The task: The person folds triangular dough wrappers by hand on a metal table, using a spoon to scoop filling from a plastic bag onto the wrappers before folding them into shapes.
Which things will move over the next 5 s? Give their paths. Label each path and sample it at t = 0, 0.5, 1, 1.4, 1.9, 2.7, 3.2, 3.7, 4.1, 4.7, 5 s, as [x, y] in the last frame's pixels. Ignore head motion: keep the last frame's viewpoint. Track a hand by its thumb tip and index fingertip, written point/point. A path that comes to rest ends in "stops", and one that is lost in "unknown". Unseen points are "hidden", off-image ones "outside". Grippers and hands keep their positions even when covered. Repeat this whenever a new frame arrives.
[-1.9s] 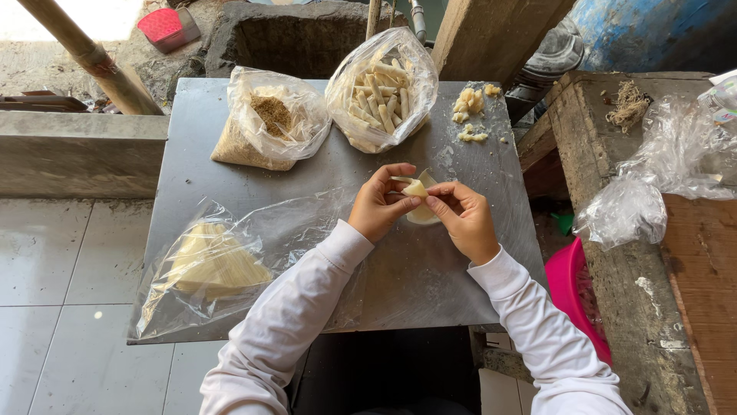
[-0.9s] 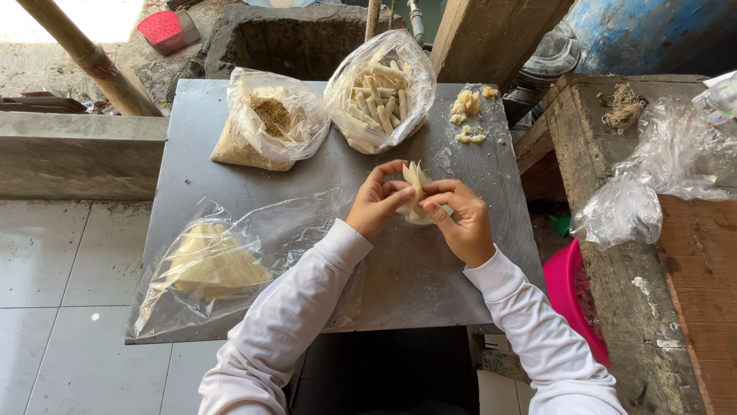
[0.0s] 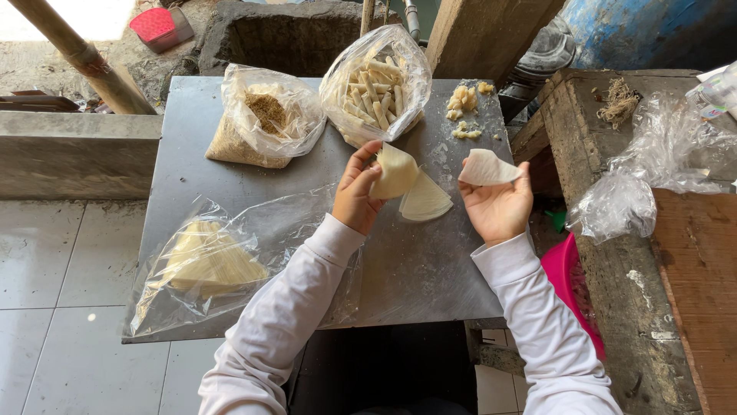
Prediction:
small stack of triangular dough wrappers: [394, 172] [395, 172] [397, 174] [404, 180] [426, 193] [421, 197] [394, 187] [397, 187] [423, 193] [421, 194] [430, 199]
thin triangular dough wrapper: [487, 169] [425, 198] [420, 201] [424, 217] [424, 217] hidden hidden hidden hidden hidden hidden
thin triangular dough wrapper: hidden hidden hidden hidden hidden [451, 195] [423, 205] [420, 206] [423, 226] stops
left hand: [375, 168]/[377, 144] [382, 167]/[378, 145] [384, 168]/[380, 146] [392, 176]/[387, 152] [425, 203]/[423, 163] [417, 184]/[405, 156] [392, 178]/[380, 157] [396, 179]/[385, 157] [413, 204]/[419, 167] [427, 208]/[413, 169] [432, 212]/[419, 174]
right hand: [528, 161]/[487, 152] [443, 202]/[432, 188] [426, 215]/[418, 203] [424, 212]/[432, 193] [433, 209]/[438, 209] [484, 177]/[489, 175] [442, 217]/[426, 208] [422, 236]/[424, 211] [430, 214]/[435, 200] [438, 215]/[436, 204] [442, 206]/[439, 200]

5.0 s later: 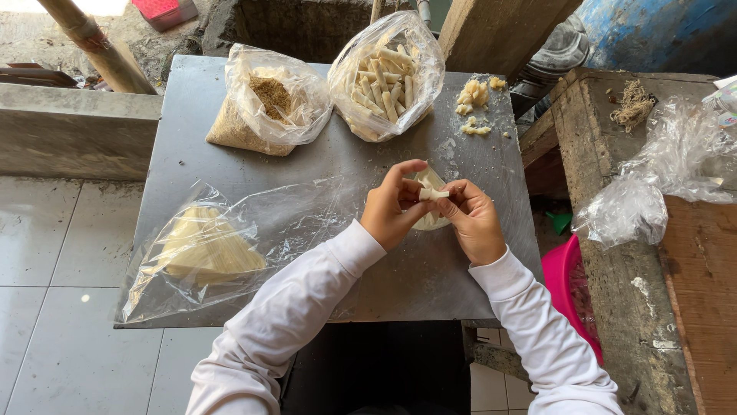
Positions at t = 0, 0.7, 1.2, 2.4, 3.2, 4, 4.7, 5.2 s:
small stack of triangular dough wrappers: [431, 193] [431, 186] [425, 184] [430, 190] [400, 163] [403, 167] stops
thin triangular dough wrapper: hidden hidden hidden hidden [533, 167] [426, 201] stops
left hand: [432, 205]/[421, 167] [429, 203]/[416, 162] [416, 188]/[409, 155] [428, 202]/[422, 167] [385, 166]/[379, 138] [393, 171]/[386, 142] stops
right hand: [442, 200]/[440, 194] [439, 203]/[435, 199] [437, 213]/[439, 200] [446, 204]/[444, 192] [544, 164]/[545, 161] [440, 222]/[442, 218] [438, 229]/[442, 224] [437, 235]/[441, 227]

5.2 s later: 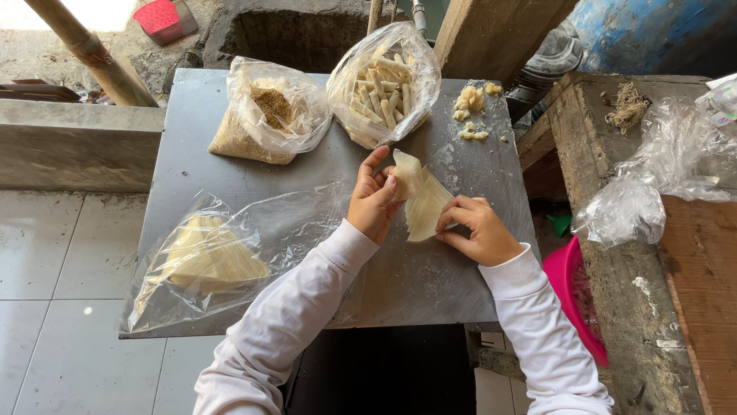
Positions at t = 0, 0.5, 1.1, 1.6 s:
small stack of triangular dough wrappers: [405, 174] [433, 194] [441, 205] [436, 207]
thin triangular dough wrapper: [426, 209] [433, 234] stops
left hand: [396, 179]/[387, 149] [436, 215]/[434, 180] [436, 211]/[426, 177] [430, 211]/[430, 177]
right hand: [438, 239]/[442, 231] [449, 216]/[443, 203] [449, 211]/[441, 211] [459, 205]/[453, 206]

